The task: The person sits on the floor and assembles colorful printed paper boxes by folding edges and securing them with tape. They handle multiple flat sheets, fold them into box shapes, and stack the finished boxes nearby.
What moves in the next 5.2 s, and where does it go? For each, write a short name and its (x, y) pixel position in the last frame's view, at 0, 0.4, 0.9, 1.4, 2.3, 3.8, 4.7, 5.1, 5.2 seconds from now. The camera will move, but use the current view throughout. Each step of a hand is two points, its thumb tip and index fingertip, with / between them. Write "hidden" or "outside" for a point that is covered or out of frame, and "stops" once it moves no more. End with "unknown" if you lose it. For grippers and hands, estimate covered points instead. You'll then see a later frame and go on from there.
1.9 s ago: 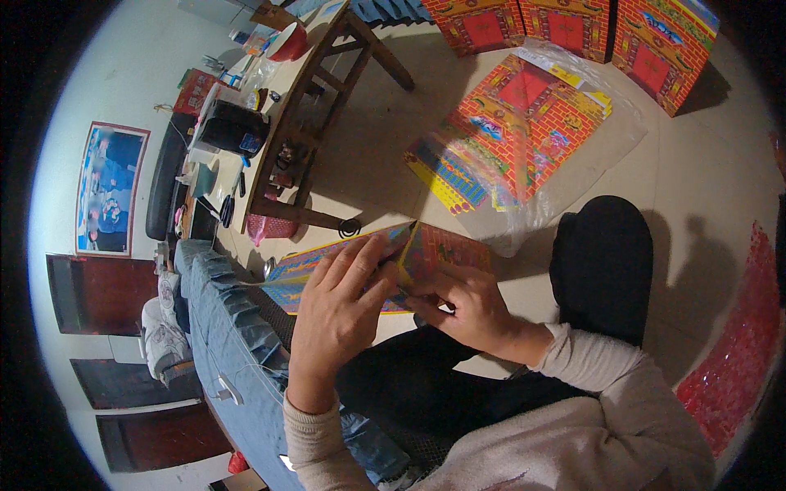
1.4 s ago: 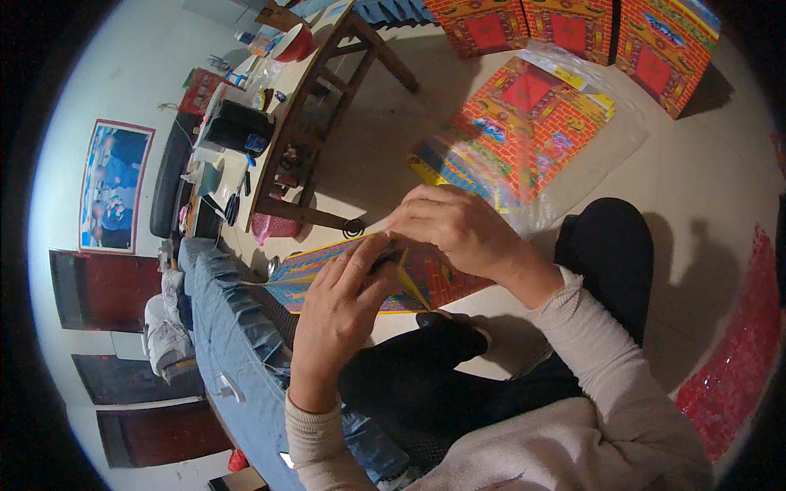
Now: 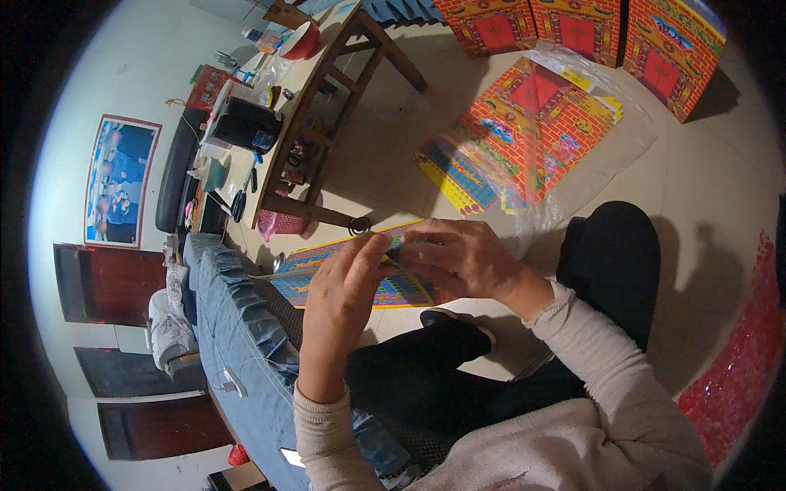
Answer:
colorful folded paper house box: (386, 270) (385, 270) (388, 271) (389, 269) (389, 270) (399, 265) (401, 267) (418, 262) (424, 264)
left hand: (384, 271)/(381, 241) (389, 271)/(375, 249) (390, 272)/(378, 256) (388, 267)/(379, 259) (390, 265)/(387, 257) (393, 275)/(405, 257) (393, 284)/(410, 259) (389, 286)/(405, 262) (384, 290)/(400, 266)
right hand: (414, 275)/(402, 255) (417, 270)/(415, 257) (423, 267)/(420, 255) (420, 265)/(414, 248) (416, 264)/(420, 253) (432, 235)/(431, 220) (436, 240)/(432, 226) (519, 230)/(510, 208) (595, 196)/(590, 180)

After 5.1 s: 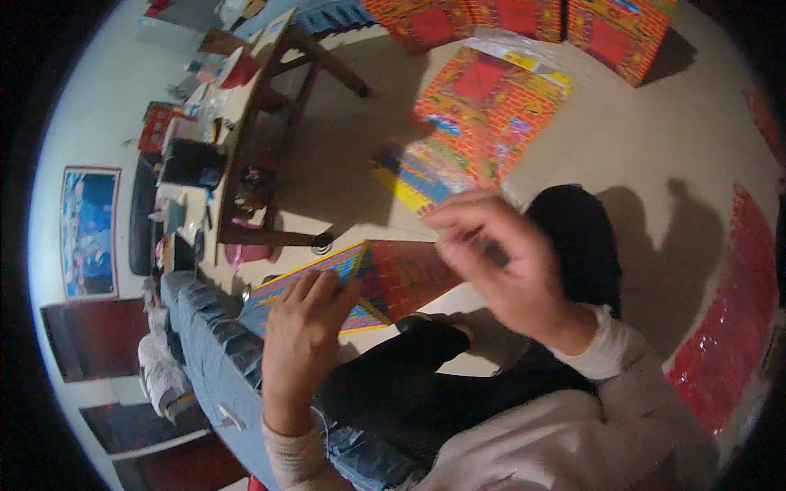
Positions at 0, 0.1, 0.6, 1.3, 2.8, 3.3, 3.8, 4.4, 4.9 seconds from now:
colorful folded paper house box: (362, 285) (368, 286) (391, 273) (386, 269) (352, 287) (337, 296) (337, 295) (344, 293) (345, 291)
left hand: (338, 313)/(349, 288) (334, 318)/(345, 292) (320, 320)/(330, 298) (315, 316)/(324, 292) (341, 315)/(350, 285) (345, 308)/(352, 285) (348, 306)/(352, 285) stops
right hand: (451, 242)/(437, 221) (535, 188)/(527, 172) (569, 218)/(571, 209) (575, 219)/(573, 227) (445, 133)/(433, 125) (386, 228)/(378, 211) (373, 233)/(364, 222) (366, 235)/(370, 238) (366, 235)/(379, 241)

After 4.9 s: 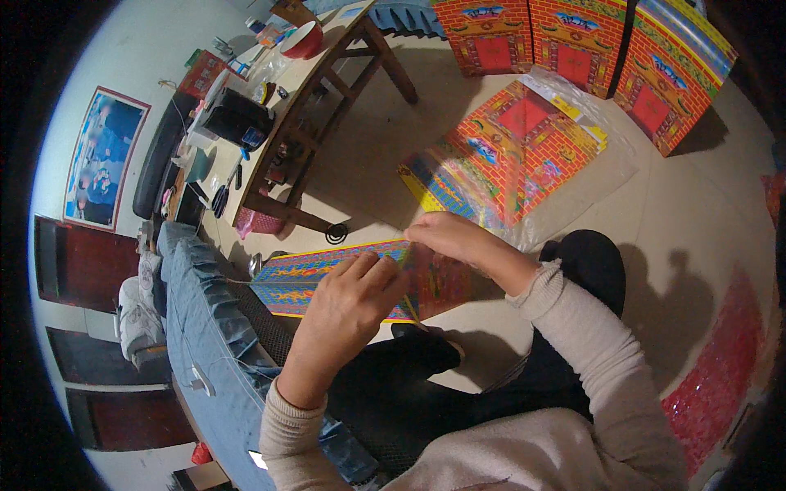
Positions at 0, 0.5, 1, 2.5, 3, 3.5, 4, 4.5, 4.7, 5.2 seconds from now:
colorful folded paper house box: (376, 281) (380, 281) (377, 281) (379, 276) (373, 280) (374, 280) (372, 279) (391, 275) (401, 274) (406, 274)
left hand: (387, 297)/(397, 280) (388, 298)/(398, 279) (376, 295)/(392, 274) (372, 282)/(368, 266) (372, 281)/(370, 269) (372, 280)/(371, 271) (373, 277)/(369, 268) (366, 277)/(364, 266) (355, 282)/(354, 270) (336, 282)/(339, 272)
right hand: (405, 234)/(412, 243) (399, 233)/(402, 221) (400, 234)/(403, 233) (457, 291)/(451, 268) (421, 303)/(418, 284) (405, 278)/(408, 263) (397, 277)/(406, 267) (590, 215)/(587, 210) (588, 255)/(591, 245) (579, 260)/(581, 259)

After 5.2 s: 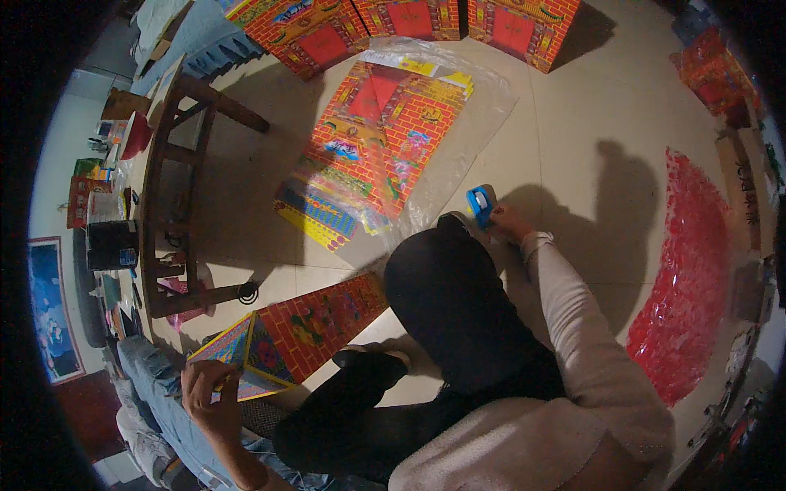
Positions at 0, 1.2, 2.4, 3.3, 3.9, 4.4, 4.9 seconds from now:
colorful folded paper house box: (285, 339) (281, 331) (230, 390) (231, 387) (228, 391) (235, 391) (240, 389)
left hand: (232, 375)/(225, 370) (230, 365)/(221, 362) (253, 357)/(241, 351) (252, 358)/(239, 354) (248, 355)/(236, 351) (258, 358)/(245, 353) (255, 364)/(246, 359)
right hand: (488, 215)/(491, 211) (492, 226)/(495, 230) (313, 355)/(257, 329) (312, 362)/(280, 316) (305, 372)/(291, 354) (318, 366)/(305, 351) (318, 345)/(309, 334)

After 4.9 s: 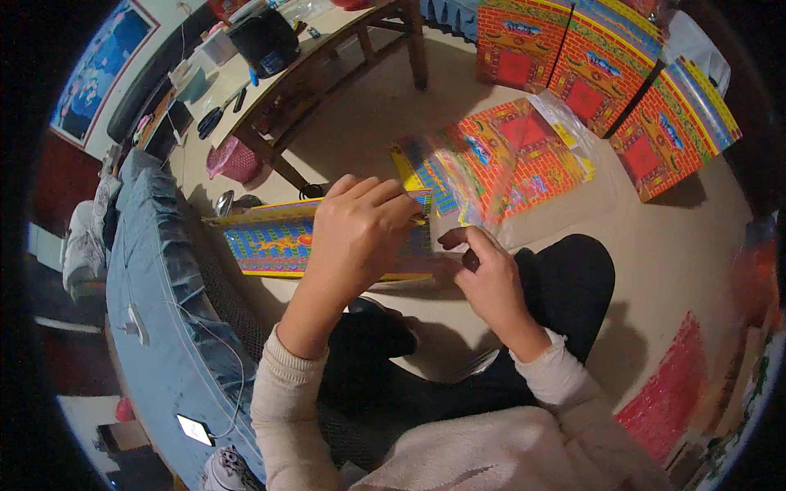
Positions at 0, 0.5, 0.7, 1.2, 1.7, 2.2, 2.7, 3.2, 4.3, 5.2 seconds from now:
colorful folded paper house box: (334, 241) (370, 233) (416, 233) (414, 238) (398, 240) (407, 232) (411, 231) (409, 234) (322, 238) (335, 233)
left hand: (402, 225)/(409, 212) (397, 228)/(399, 214) (389, 226)/(394, 213) (349, 227)/(358, 215) (339, 229)/(348, 216) (340, 224)/(349, 209) (342, 223)/(350, 209) (366, 227)/(371, 210) (410, 222)/(410, 207) (404, 225)/(411, 210)
right hand: (446, 257)/(449, 242) (441, 263)/(446, 256) (535, 251)/(543, 244) (552, 278)/(555, 274) (541, 280)/(539, 286) (544, 286)/(542, 291) (545, 284)/(540, 290) (545, 275)/(544, 275) (442, 242)/(447, 231) (451, 240)/(450, 224)

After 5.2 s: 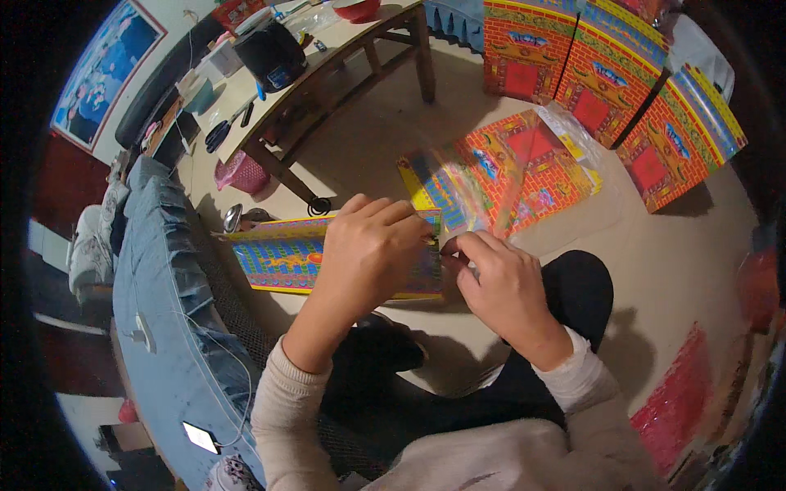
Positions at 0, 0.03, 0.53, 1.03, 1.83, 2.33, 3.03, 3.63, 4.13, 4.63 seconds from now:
colorful folded paper house box: (344, 255) (344, 255) (392, 253) (431, 266) (421, 264) (425, 259) (415, 261) (394, 258) (363, 263) (363, 263)
left hand: (412, 248)/(419, 234) (412, 248)/(418, 234) (407, 252)/(412, 240) (375, 279)/(387, 264) (354, 271)/(364, 258) (358, 273)/(367, 255) (383, 268)/(397, 253) (397, 259)/(410, 248) (407, 262)/(418, 251) (404, 264)/(418, 252)
right hand: (459, 262)/(458, 247) (458, 262)/(458, 242) (476, 240)/(486, 212) (575, 279)/(573, 276) (553, 299)/(553, 301) (554, 299)/(550, 304) (553, 303)/(551, 305) (503, 239)/(495, 231) (466, 251)/(467, 244) (457, 252)/(455, 243)

